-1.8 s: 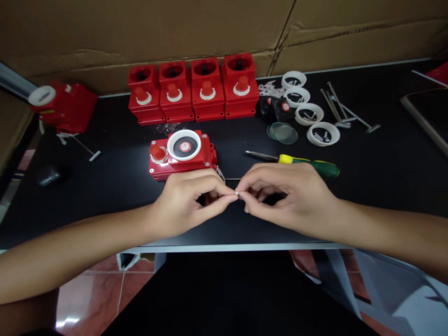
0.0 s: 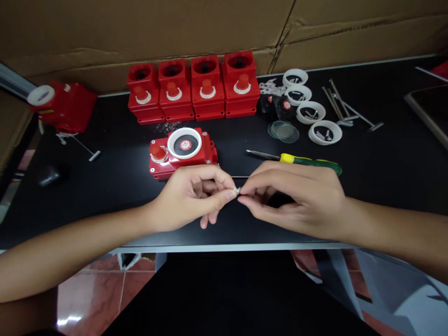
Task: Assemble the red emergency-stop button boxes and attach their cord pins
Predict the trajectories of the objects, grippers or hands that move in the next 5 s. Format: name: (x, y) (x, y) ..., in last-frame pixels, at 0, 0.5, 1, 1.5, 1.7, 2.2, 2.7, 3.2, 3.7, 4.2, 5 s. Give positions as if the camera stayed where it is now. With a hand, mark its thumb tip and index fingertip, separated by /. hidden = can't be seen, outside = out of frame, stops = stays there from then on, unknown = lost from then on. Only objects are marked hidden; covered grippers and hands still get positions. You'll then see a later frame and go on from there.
assembled red emergency-stop box: (183, 153) (183, 153) (183, 153) (183, 153) (183, 153) (183, 153) (167, 159) (118, 141) (92, 114) (87, 116) (67, 106)
white cord: (238, 191) (238, 190) (240, 192) (244, 194) (245, 194) (220, 193) (198, 200) (122, 178) (97, 153) (59, 141) (59, 141)
metal T-shaped pin: (240, 177) (240, 177) (240, 177) (240, 177) (240, 177) (240, 177) (221, 186) (148, 166) (111, 147) (80, 146) (87, 138)
left hand: (253, 200)/(232, 195) (254, 196)/(234, 196) (253, 199)/(233, 200) (244, 203)/(230, 205) (238, 203)/(231, 207) (220, 195)/(221, 192) (167, 164)/(176, 162) (129, 134)/(120, 125) (90, 116)/(84, 84) (85, 112)/(92, 102) (175, 142)/(188, 149)
right hand: (241, 198)/(244, 200) (240, 195)/(242, 198) (245, 198)/(251, 199) (259, 186)/(262, 192) (260, 185)/(261, 191) (259, 181)/(263, 170) (239, 184)/(246, 182) (165, 162)/(170, 160) (131, 141)/(131, 141) (111, 159)/(118, 159) outside/(411, 44)

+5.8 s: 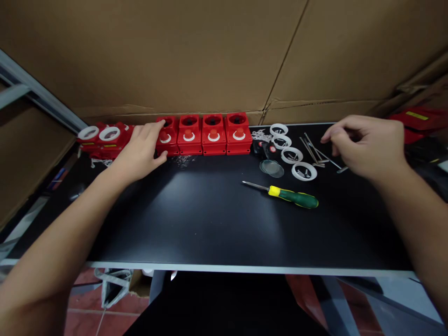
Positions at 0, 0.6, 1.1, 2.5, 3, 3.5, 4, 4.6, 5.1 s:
red box base with switch block: (168, 151) (164, 157) (166, 167) (210, 203) (220, 184) (212, 176) stops
red box lid with round opening: (166, 132) (155, 141) (160, 147) (212, 185) (209, 179) (214, 195) (216, 211) stops
white plastic ring: (304, 172) (304, 172) (304, 172) (304, 172) (304, 172) (304, 172) (304, 172) (306, 171) (343, 224)
bunch of small screws: (304, 174) (304, 174) (304, 174) (304, 174) (304, 174) (304, 174) (304, 174) (306, 173) (338, 221)
left hand: (166, 151)/(165, 123) (164, 146)/(152, 144) (169, 154)/(156, 153) (197, 197)/(211, 197) (199, 193)/(210, 188) (204, 211)/(209, 214) (213, 225)/(213, 219) (216, 228)/(212, 208) (212, 225)/(211, 207)
right hand: (330, 132)/(319, 140) (317, 144)/(310, 151) (315, 145)/(309, 151) (312, 146)/(307, 152) (310, 148)/(306, 154) (308, 148)/(306, 154) (302, 159)/(304, 158) (301, 180)/(302, 165) (345, 235)/(335, 215)

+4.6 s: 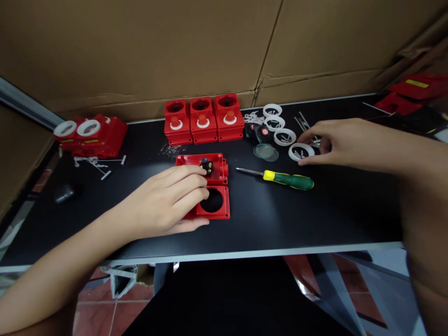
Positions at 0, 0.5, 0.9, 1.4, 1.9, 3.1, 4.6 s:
white plastic ring: (301, 153) (337, 203) (279, 215) (242, 181) (227, 191) (224, 197) (224, 198)
bunch of small screws: (300, 155) (333, 200) (280, 219) (264, 208) (247, 197) stops
left hand: (210, 219)/(205, 200) (206, 216)/(204, 198) (208, 220)/(205, 187) (198, 220)/(193, 162) (201, 216)/(196, 188) (214, 213)/(209, 194) (218, 218)/(214, 193)
right hand: (296, 163)/(297, 148) (339, 214)/(330, 195) (284, 224)/(273, 199) (245, 193)/(240, 172) (228, 205)/(222, 179) (222, 212)/(223, 193) (231, 208)/(225, 194)

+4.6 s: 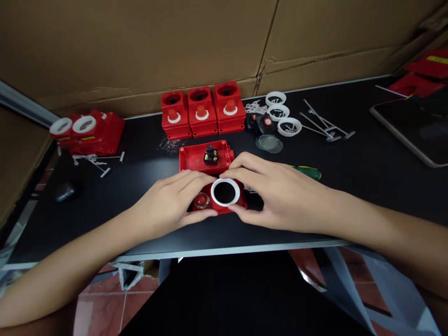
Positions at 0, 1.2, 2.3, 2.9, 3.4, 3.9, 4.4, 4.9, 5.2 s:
right hand: (233, 202)/(226, 188) (229, 205)/(226, 189) (227, 208)/(221, 186) (224, 212)/(222, 189) (225, 209)/(225, 189) (223, 216)/(225, 179) (236, 204)/(220, 181) (225, 207)/(222, 177) (235, 203)/(218, 178)

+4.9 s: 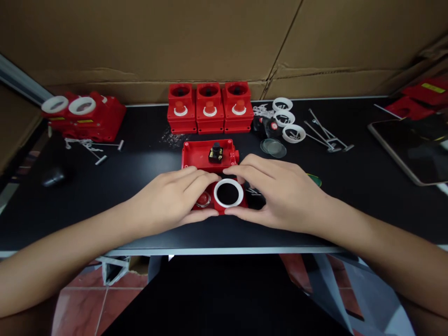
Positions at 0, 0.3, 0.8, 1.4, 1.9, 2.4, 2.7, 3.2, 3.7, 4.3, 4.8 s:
right hand: (228, 206)/(228, 175) (238, 203)/(223, 176) (227, 210)/(223, 173) (245, 198)/(222, 176) (239, 198)/(223, 170) (229, 207)/(226, 180) (228, 215)/(223, 173) (240, 207)/(220, 175) (233, 214)/(220, 172) (242, 208)/(218, 177) (231, 213)/(220, 174)

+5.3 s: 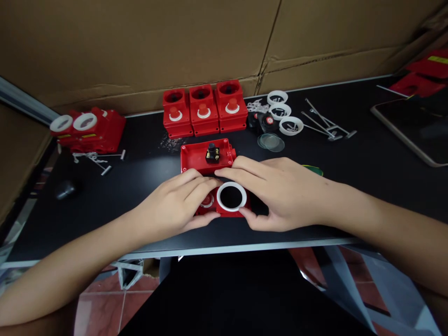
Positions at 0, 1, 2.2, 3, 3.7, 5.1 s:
right hand: (241, 203)/(220, 172) (229, 201)/(242, 181) (228, 205)/(244, 183) (233, 200)/(246, 186) (241, 196)/(238, 183) (236, 199)/(242, 184)

